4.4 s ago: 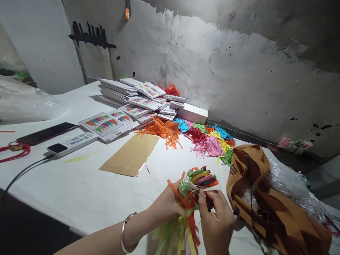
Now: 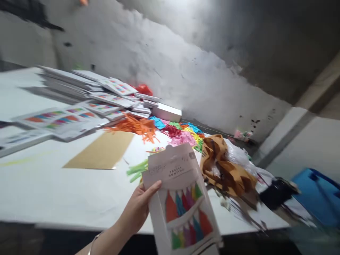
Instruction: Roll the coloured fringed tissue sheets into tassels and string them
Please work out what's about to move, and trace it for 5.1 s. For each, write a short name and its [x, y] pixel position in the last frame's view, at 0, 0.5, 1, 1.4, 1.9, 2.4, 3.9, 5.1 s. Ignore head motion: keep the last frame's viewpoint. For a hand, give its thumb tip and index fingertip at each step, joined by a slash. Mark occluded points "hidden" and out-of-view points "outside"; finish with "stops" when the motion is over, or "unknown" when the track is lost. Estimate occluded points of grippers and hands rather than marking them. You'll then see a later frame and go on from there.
white tassel bunting box: [181, 202] [124, 224] [130, 209] [131, 205] [130, 210] [134, 209] outside outside
left hand: [163, 181]/[166, 176] [114, 214]/[132, 202] [126, 196]/[136, 192] [131, 187]/[142, 185] [131, 195]/[144, 190] [135, 195]/[148, 189] outside/[13, 205] [11, 230]/[25, 225]

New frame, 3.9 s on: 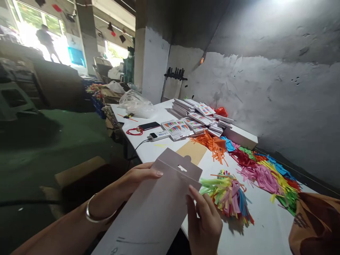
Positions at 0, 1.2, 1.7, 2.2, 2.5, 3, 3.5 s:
white tassel bunting box: [154, 209] [151, 192] [165, 191] [190, 190] [223, 221] [229, 253] [231, 247]
left hand: [164, 175]/[172, 171] [159, 180]/[160, 181] unknown
right hand: [190, 199]/[187, 187] [138, 148]/[141, 150] [108, 154]/[112, 146] unknown

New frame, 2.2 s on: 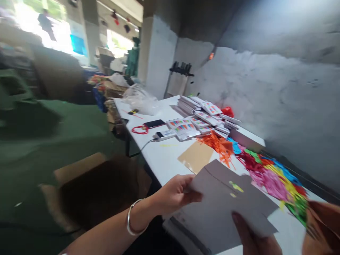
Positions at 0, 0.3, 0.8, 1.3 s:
white tassel bunting box: [218, 209] [255, 247] outside outside
left hand: [205, 203]/[207, 195] [244, 236]/[242, 233] outside/[253, 253] outside/[247, 241]

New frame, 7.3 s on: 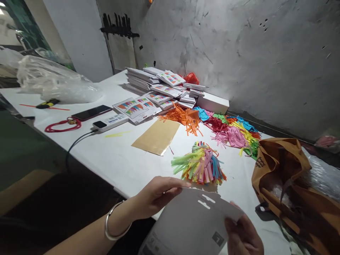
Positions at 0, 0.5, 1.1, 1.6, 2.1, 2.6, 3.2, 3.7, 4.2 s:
white tassel bunting box: [191, 227] [192, 226] [191, 223] [193, 219] [192, 218] [194, 218] [193, 208] [148, 192] [111, 183]
left hand: [178, 192]/[188, 192] [187, 196]/[195, 198] [203, 187]/[213, 170] [202, 185]/[211, 167] [201, 190]/[212, 165] [203, 189]/[213, 164] [202, 168]/[205, 158] [151, 151]/[155, 153] [104, 153]/[114, 160]

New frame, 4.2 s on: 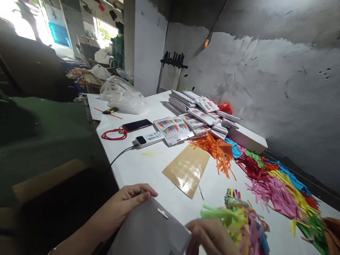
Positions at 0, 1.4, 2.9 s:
white tassel bunting box: [149, 234] [148, 233] outside
tan sheet of clear round stickers: [187, 169] [182, 187] [194, 194]
left hand: [153, 190]/[155, 195] [174, 196]/[157, 229] [177, 206]/[169, 218]
right hand: [191, 214]/[182, 218] [177, 203]/[172, 204] outside

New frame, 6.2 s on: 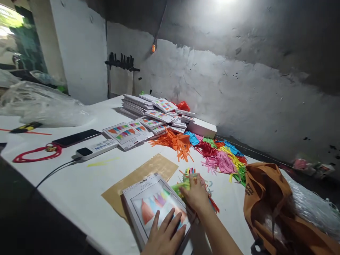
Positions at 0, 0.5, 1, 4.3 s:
multicoloured tissue tassel bundle: [195, 188] [212, 236] outside hidden
white tassel bunting box: [157, 209] [158, 202] [168, 212] [200, 225]
left hand: [172, 245]/[185, 228] [169, 236]/[183, 212] [179, 252]/[195, 227] unknown
right hand: [182, 188]/[190, 174] [216, 240]/[213, 220] outside/[198, 241] [180, 253]/[191, 215]

